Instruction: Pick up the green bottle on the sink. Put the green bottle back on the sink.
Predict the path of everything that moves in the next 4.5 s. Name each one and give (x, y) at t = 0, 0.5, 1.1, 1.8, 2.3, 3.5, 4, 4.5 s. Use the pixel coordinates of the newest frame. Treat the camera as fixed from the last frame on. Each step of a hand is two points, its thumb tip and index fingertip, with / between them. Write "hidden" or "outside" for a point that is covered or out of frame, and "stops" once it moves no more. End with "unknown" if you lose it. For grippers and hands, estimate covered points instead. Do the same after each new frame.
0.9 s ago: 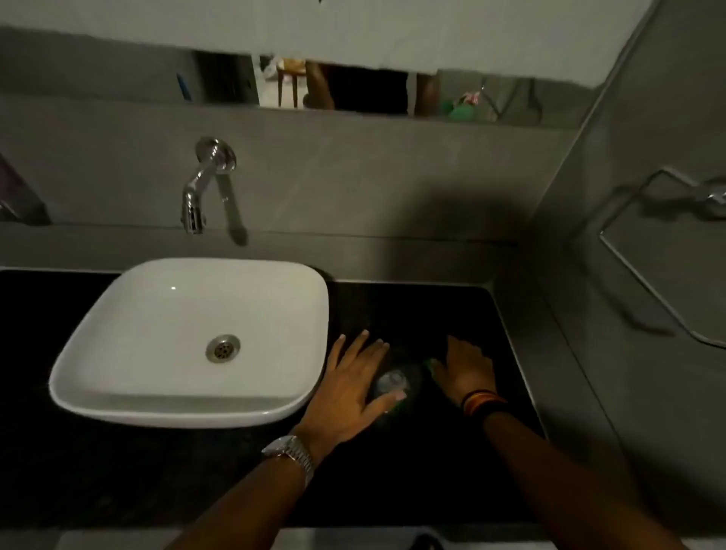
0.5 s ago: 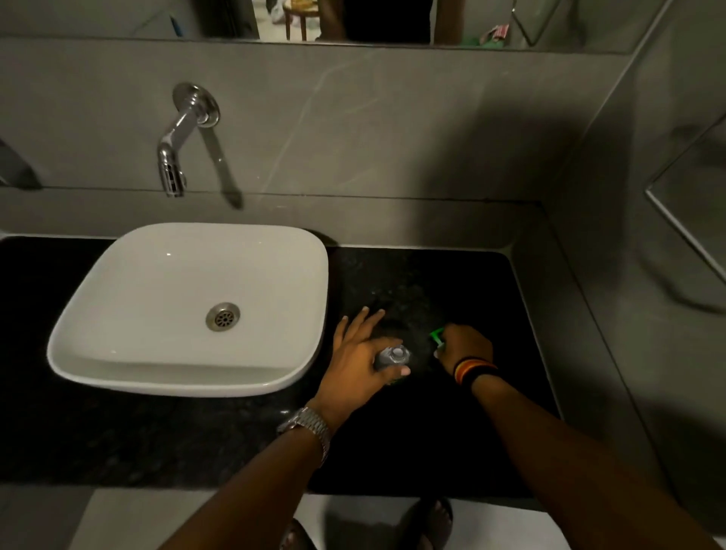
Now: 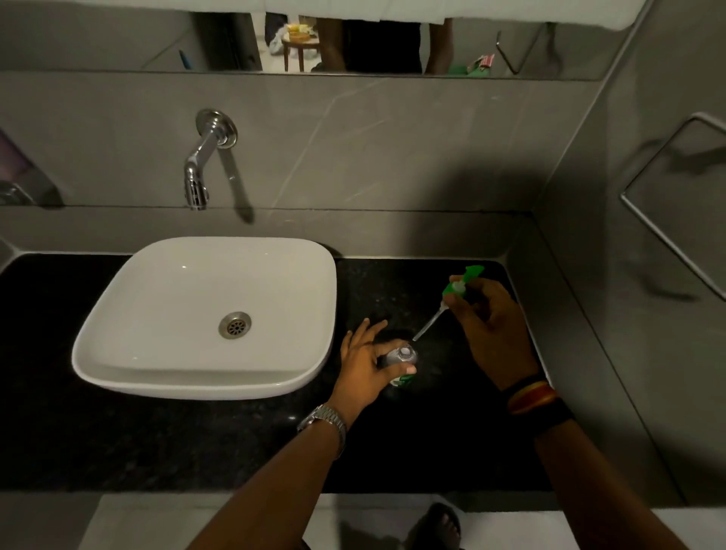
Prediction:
green pump cap with dip tube: (459, 285) (411, 326) (408, 340) (402, 347) (406, 341) (404, 344) (405, 342) (405, 350)
right hand: (448, 296)/(453, 281) (409, 343)/(407, 327) (394, 355)/(404, 343) (399, 358)/(407, 332) (399, 357)/(403, 343) (394, 360)/(409, 341) (399, 360)/(408, 328) (414, 349)/(418, 349)

